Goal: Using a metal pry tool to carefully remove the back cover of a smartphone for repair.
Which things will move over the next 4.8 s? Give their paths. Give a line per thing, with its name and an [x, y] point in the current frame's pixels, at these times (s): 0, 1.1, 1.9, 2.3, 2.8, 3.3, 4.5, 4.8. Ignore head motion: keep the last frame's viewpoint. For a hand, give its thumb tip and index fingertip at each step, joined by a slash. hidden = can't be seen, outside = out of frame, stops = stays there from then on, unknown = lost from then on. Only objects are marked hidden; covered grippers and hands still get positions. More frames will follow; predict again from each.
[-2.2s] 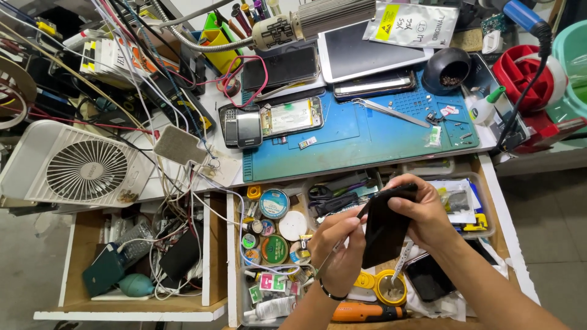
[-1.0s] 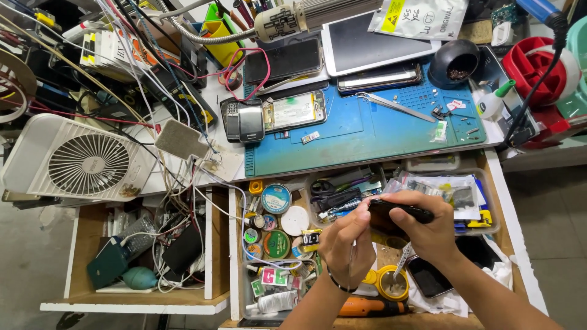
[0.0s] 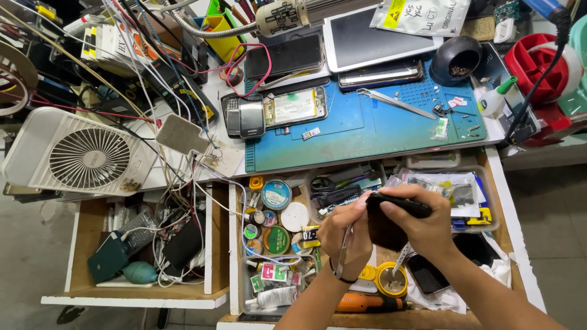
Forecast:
black smartphone: [396, 215] [402, 215] [401, 216] [400, 212] [410, 204] [395, 204] stops
flat metal pry tool with red label: [345, 246] [350, 244] [342, 241] [347, 241] [387, 258] [375, 254] [370, 251] [369, 249]
left hand: [364, 209]/[363, 207] [370, 219]/[370, 214] [370, 214]/[373, 211] [376, 216]/[378, 205] [407, 238]/[401, 232] [395, 233]/[386, 224] [391, 226]/[382, 219] [388, 224]/[384, 219]
right hand: [384, 203]/[385, 192] [401, 205]/[398, 200] [400, 204]/[399, 200] [408, 199]/[398, 193] [441, 181]/[422, 177] [393, 219]/[398, 190] [399, 209]/[396, 190] [398, 208]/[398, 190]

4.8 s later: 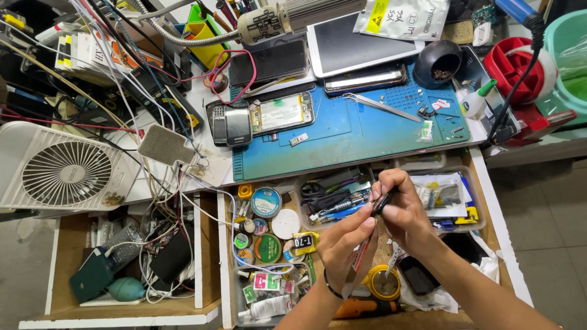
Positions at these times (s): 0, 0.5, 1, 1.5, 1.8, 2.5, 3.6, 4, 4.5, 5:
flat metal pry tool with red label: [360, 254] [344, 252] [341, 252] [342, 251] [347, 254] [330, 240] [331, 242] [337, 245] [343, 252] [361, 256]
left hand: [378, 228]/[373, 224] [358, 227]/[357, 228] [357, 231]/[356, 224] [356, 227]/[354, 221] [362, 226]/[362, 225] [358, 215]/[362, 212] [362, 224]/[362, 220] [365, 224]/[365, 222] [370, 228]/[366, 221] [383, 229]/[375, 225]
right hand: [387, 211]/[387, 193] [392, 213]/[385, 194] [390, 220]/[397, 200] [371, 217]/[385, 190] [358, 220]/[375, 194] [358, 218]/[372, 189] [363, 220]/[389, 184] [365, 218]/[388, 185] [377, 221]/[385, 183] [389, 215]/[382, 196]

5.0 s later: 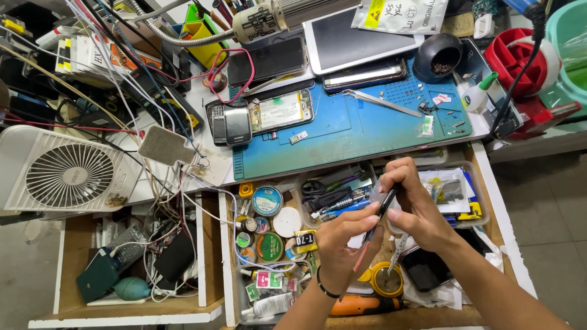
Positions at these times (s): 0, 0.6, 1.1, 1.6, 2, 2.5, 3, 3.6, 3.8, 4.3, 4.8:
black smartphone: [384, 206] [386, 207] [386, 207] [385, 204] [386, 205] [385, 206] [385, 206] [394, 212] [397, 213] [365, 215] [382, 205]
flat metal pry tool with red label: [362, 253] [359, 258] [359, 257] [359, 254] [358, 255] [358, 254] [360, 255] [364, 260] [370, 261] [304, 208] [337, 160]
left hand: [384, 225]/[377, 221] [382, 229]/[378, 226] [381, 228]/[377, 225] [381, 227]/[378, 222] [380, 228]/[377, 223] [380, 227]/[377, 224] [378, 226]/[374, 223] [387, 239]/[381, 230] [392, 237]/[389, 231] [330, 187]/[331, 189] [344, 199]/[332, 171]
right hand: [391, 211]/[384, 192] [391, 215]/[387, 196] [389, 213]/[386, 197] [389, 211]/[388, 194] [389, 212]/[386, 195] [388, 211]/[388, 196] [385, 212]/[386, 197] [395, 219]/[395, 205] [408, 202]/[396, 205] [370, 199]/[362, 159] [388, 164]/[376, 165]

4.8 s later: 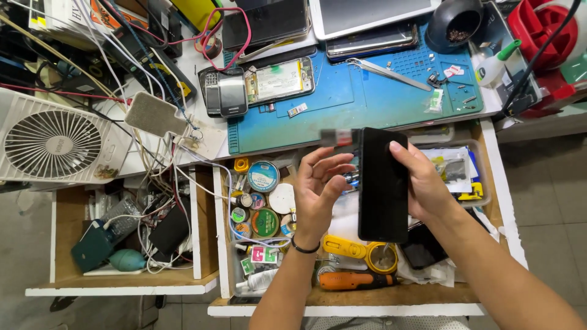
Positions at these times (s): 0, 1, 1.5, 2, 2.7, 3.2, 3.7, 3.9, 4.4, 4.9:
black smartphone: [382, 185] [449, 193] [438, 197] [379, 196] [394, 192] [382, 203] [380, 210] [380, 211] [378, 217] [384, 224]
flat metal pry tool with red label: [338, 138] [508, 114] [510, 135] [316, 215] [326, 222] [315, 211] [310, 206] [310, 197] [312, 200] [315, 204]
left hand: [344, 178]/[332, 149] [371, 190]/[371, 174] [369, 189]/[371, 173] [336, 202]/[333, 185] [341, 207]/[345, 197] [336, 195]/[344, 189] [332, 194]/[341, 189] [331, 190]/[342, 189] [336, 189]/[346, 189] [339, 192]/[350, 197]
right hand: [392, 143]/[379, 144] [418, 146]/[408, 152] [422, 152]/[401, 155] [398, 176]/[394, 182] [384, 196]/[370, 175] [385, 195]/[368, 176] [385, 191]/[362, 179] [387, 188]/[365, 175] [382, 175]/[366, 166] [379, 173]/[365, 176]

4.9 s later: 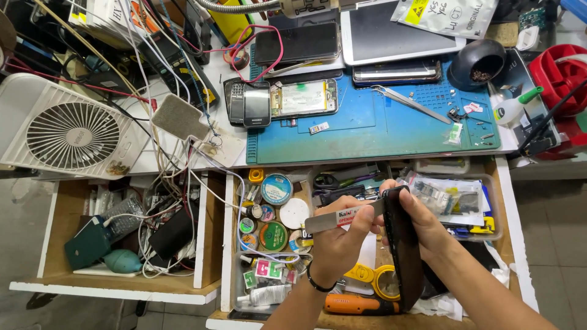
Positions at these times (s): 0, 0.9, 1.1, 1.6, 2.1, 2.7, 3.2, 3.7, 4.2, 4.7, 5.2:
black smartphone: [403, 246] [401, 231] [404, 212] [396, 210] [406, 201] [411, 205] [413, 206] [419, 198] [415, 199] [399, 210] [404, 215]
flat metal pry tool with red label: [341, 218] [350, 226] [364, 233] [373, 237] [388, 237] [401, 223] [404, 220] [412, 223] [400, 219] [377, 265] [380, 267]
black-handled pry blade: [342, 193] [342, 193] [342, 193] [342, 193] [342, 193] hidden hidden [341, 193] [322, 177] [339, 211] [340, 226]
left hand: [369, 208]/[377, 214] [375, 211]/[379, 208] [386, 220]/[388, 208] [396, 223]/[386, 206] [406, 227]/[393, 203] [411, 231]/[393, 198] [366, 199]/[370, 181] [348, 192]/[345, 181] [331, 182]/[327, 178] [369, 212]/[366, 200] [370, 222]/[361, 211]
right hand: [402, 194]/[385, 196] [411, 187]/[394, 190] [414, 183]/[408, 172] [379, 213]/[387, 172] [388, 209]/[397, 172] [393, 203]/[399, 165] [391, 204]/[402, 159] [398, 199]/[410, 153] [392, 208]/[402, 159] [382, 227]/[398, 175] [385, 231]/[412, 184]

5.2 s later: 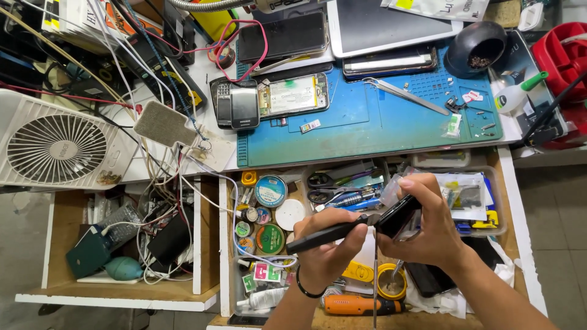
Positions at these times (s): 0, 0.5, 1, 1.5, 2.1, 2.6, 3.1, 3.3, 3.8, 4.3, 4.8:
black smartphone: [400, 217] [406, 206] [403, 209] [409, 209] [407, 216] [413, 213] [420, 212] [413, 218] [419, 222] [418, 225] [416, 230]
flat metal pry tool with red label: [375, 273] [382, 237] [367, 241] [372, 248] [356, 246] [352, 246] [353, 240] [349, 241] [351, 239] [351, 243] [348, 247]
black-handled pry blade: [330, 235] [322, 236] [362, 239] [363, 266] [346, 250] [345, 241] [297, 202] [250, 218] [408, 311] [394, 299] [390, 302]
left hand: [362, 229]/[353, 217] [337, 215]/[340, 223] [380, 222]/[381, 217] [380, 236]/[381, 234] [372, 230]/[372, 229] [376, 236]/[374, 230] [315, 211]/[322, 201] [262, 223]/[285, 206] [416, 309]/[431, 299] [410, 281]/[417, 276] [407, 282]/[416, 281]
right hand: [381, 233]/[407, 186] [387, 210]/[400, 172] [376, 206]/[401, 178] [373, 213]/[411, 192] [375, 212]/[410, 189] [380, 230]/[411, 188] [383, 219]/[420, 197] [377, 238]/[413, 202] [381, 231]/[423, 210] [404, 219]/[422, 212] [407, 222]/[423, 215]

